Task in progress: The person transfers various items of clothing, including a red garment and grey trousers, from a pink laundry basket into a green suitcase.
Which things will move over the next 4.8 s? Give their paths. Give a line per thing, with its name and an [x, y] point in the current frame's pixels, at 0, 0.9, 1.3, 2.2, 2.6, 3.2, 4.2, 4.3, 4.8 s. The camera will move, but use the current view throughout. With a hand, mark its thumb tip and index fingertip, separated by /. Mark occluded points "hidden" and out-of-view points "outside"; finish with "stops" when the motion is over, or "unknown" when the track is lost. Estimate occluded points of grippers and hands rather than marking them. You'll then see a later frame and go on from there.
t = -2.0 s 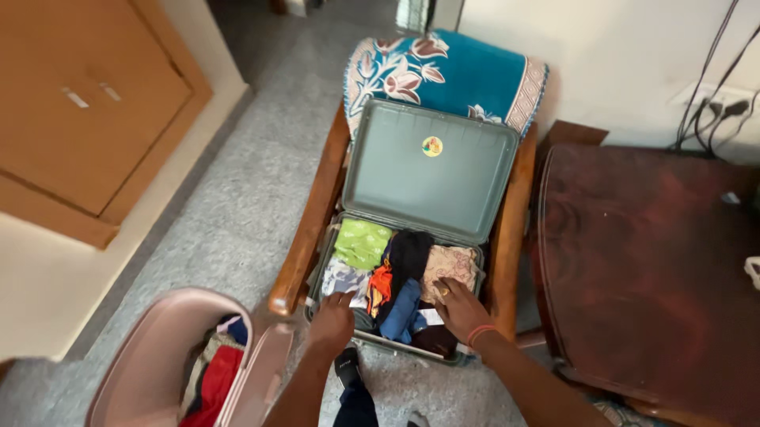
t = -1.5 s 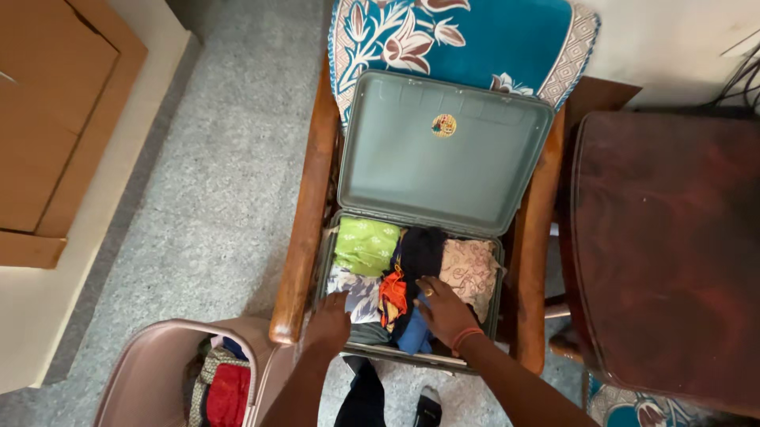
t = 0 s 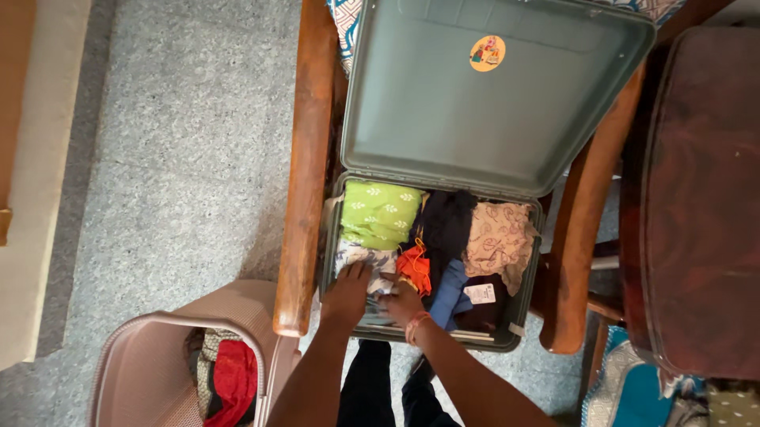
white and blue patterned garment: [368, 266] [402, 344] [457, 375] [531, 397] [533, 400] [541, 404] outside outside outside
left hand: [358, 293]/[367, 269] [379, 312]/[381, 296] [419, 326]/[421, 309] [498, 355]/[481, 332] [498, 359]/[488, 339] [518, 392]/[501, 350] [466, 383]/[495, 372] [453, 365]/[479, 368] outside/[501, 393]
right hand: [377, 298]/[379, 276] [420, 317]/[410, 298] [464, 365]/[447, 349] [529, 379]/[509, 359] [531, 385]/[513, 363] [527, 367]/[515, 347] [536, 372]/[520, 346] [542, 392]/[518, 369] outside/[514, 401]

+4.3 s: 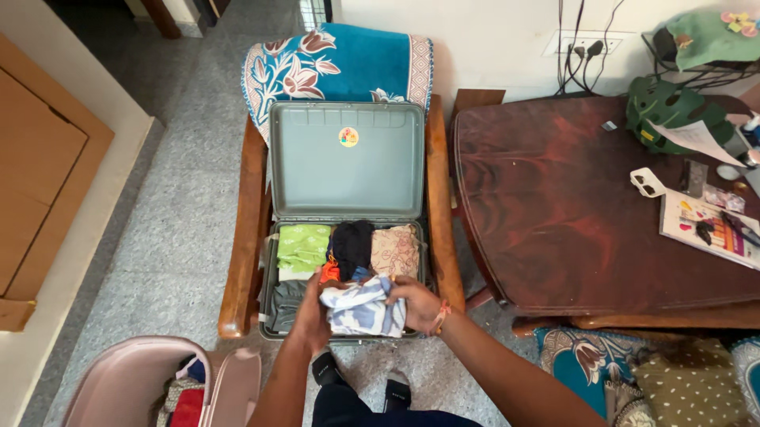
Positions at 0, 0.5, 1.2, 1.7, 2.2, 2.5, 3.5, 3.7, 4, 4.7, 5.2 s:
white and blue patterned garment: [363, 308] [365, 321] [359, 300] [356, 307] [341, 311] [316, 337] [197, 390] [165, 407] outside outside outside
left hand: [324, 275]/[347, 285] [350, 304]/[354, 288] [350, 290]/[369, 285] [356, 285]/[369, 278] [336, 293]/[346, 291] [307, 317]/[315, 313] [203, 372]/[223, 364] [180, 386]/[199, 377] outside/[162, 416] outside outside
right hand: [388, 295]/[374, 286] [372, 306]/[362, 291] [367, 301]/[359, 287] [357, 309]/[351, 303] [358, 316]/[364, 310] [350, 324]/[349, 311] [224, 389]/[217, 352] [192, 402]/[187, 373] [178, 418]/[176, 400] outside [201, 425]/[199, 416]

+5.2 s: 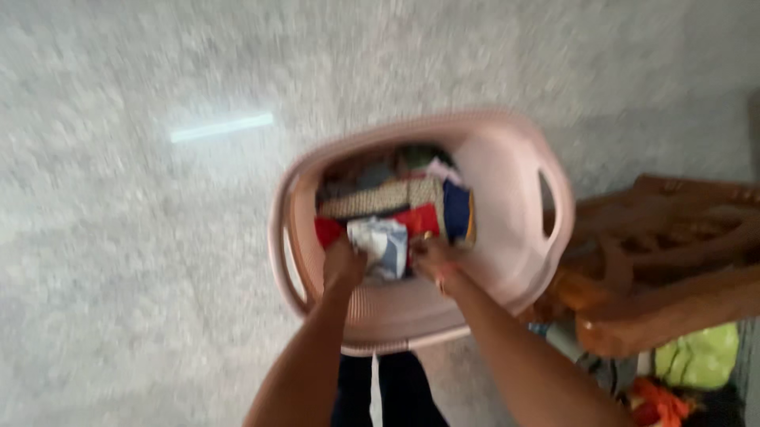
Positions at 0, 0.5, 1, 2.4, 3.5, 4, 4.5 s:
white and blue patterned garment: [380, 248] [362, 248] [364, 250] [614, 378] hidden hidden hidden
grey shorts: [600, 370] [600, 370] [600, 370] [617, 345] outside outside outside
left hand: [365, 252]/[350, 243] [363, 277]/[366, 259] [364, 281]/[373, 265] [642, 402]/[673, 386] outside unknown
right hand: [408, 252]/[412, 241] [381, 271]/[380, 249] [395, 283]/[382, 249] outside outside outside outside

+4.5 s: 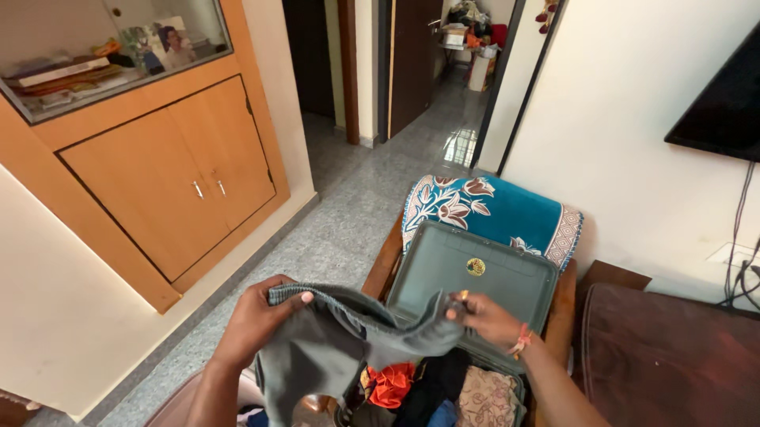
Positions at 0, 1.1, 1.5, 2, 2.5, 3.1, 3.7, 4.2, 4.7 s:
grey shorts: [338, 344] [404, 363] [398, 364] [399, 366] [406, 380] [391, 390] [391, 390] outside outside
left hand: [310, 298]/[303, 301] [407, 304]/[391, 297] [411, 315]/[391, 294] [405, 323]/[403, 307] [390, 346]/[391, 309] [393, 353]/[382, 335] [373, 364]/[376, 345] [257, 394]/[271, 384] [245, 403]/[262, 394]
right hand: [448, 313]/[442, 309] [413, 319]/[423, 307] [415, 328]/[409, 315] [426, 335]/[426, 302] [407, 339]/[413, 316] [406, 355]/[416, 332] outside/[300, 383] [392, 414]/[399, 392] outside/[441, 410]

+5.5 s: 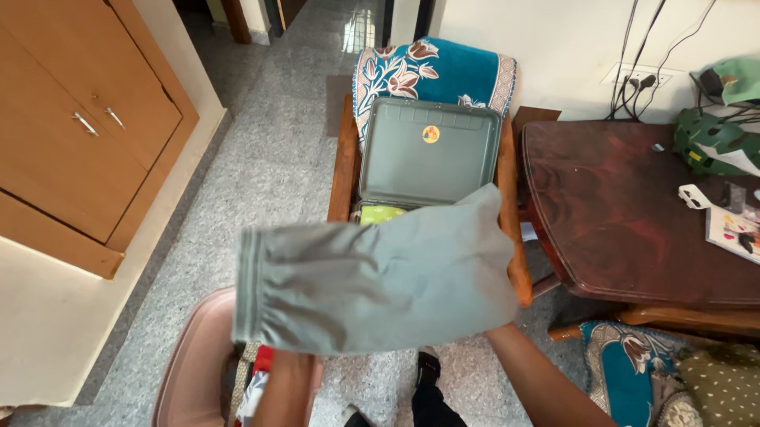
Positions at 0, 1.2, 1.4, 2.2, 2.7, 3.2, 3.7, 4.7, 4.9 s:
grey shorts: [380, 282] [405, 280] [397, 278] [370, 301] [358, 325] [362, 290] [357, 300] [339, 291] [351, 298]
left hand: [303, 255]/[319, 241] [349, 270]/[356, 270] [345, 278]/[355, 269] [324, 272]/[329, 258] [314, 301]/[321, 295] [298, 302]/[305, 276] [266, 278]/[287, 255] [323, 286]/[316, 268] [329, 289]/[323, 269]
right hand: [470, 244]/[450, 235] [398, 255]/[380, 239] [405, 250]/[380, 239] [443, 262]/[397, 271] [394, 313]/[391, 303] [413, 284]/[410, 265] [422, 273]/[417, 265] [404, 323]/[373, 290] [388, 296]/[374, 269]

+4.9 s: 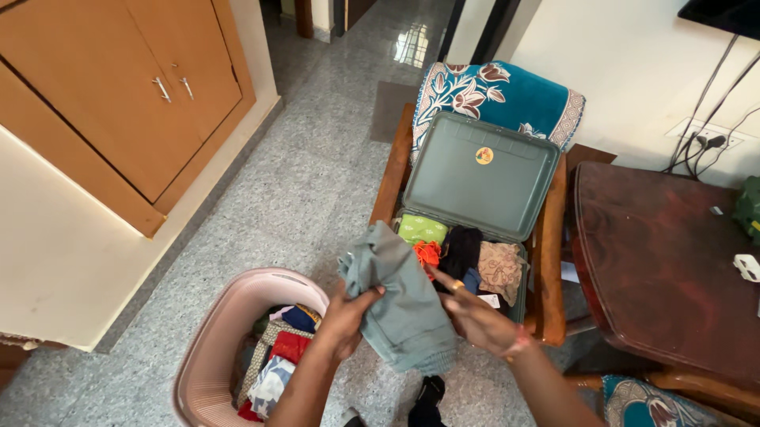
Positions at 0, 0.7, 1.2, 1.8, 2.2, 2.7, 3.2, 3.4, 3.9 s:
grey shorts: [400, 302] [366, 324] [362, 332] [341, 391] [329, 381] [300, 355] [310, 367] [294, 365] [302, 377]
left hand: [381, 290]/[375, 269] [337, 303]/[354, 299] [349, 328]/[359, 322] [346, 392]/[353, 387] [341, 403]/[334, 389] [295, 381]/[283, 366] [290, 391]/[281, 374] [275, 393]/[260, 376] [289, 394]/[284, 384]
right hand: [443, 309]/[426, 278] [391, 339]/[379, 321] [385, 339]/[368, 324] [362, 386]/[353, 385] [336, 360]/[333, 352] [319, 330]/[320, 322] [331, 351]/[324, 330] [315, 353]/[303, 325] [318, 375]/[305, 360]

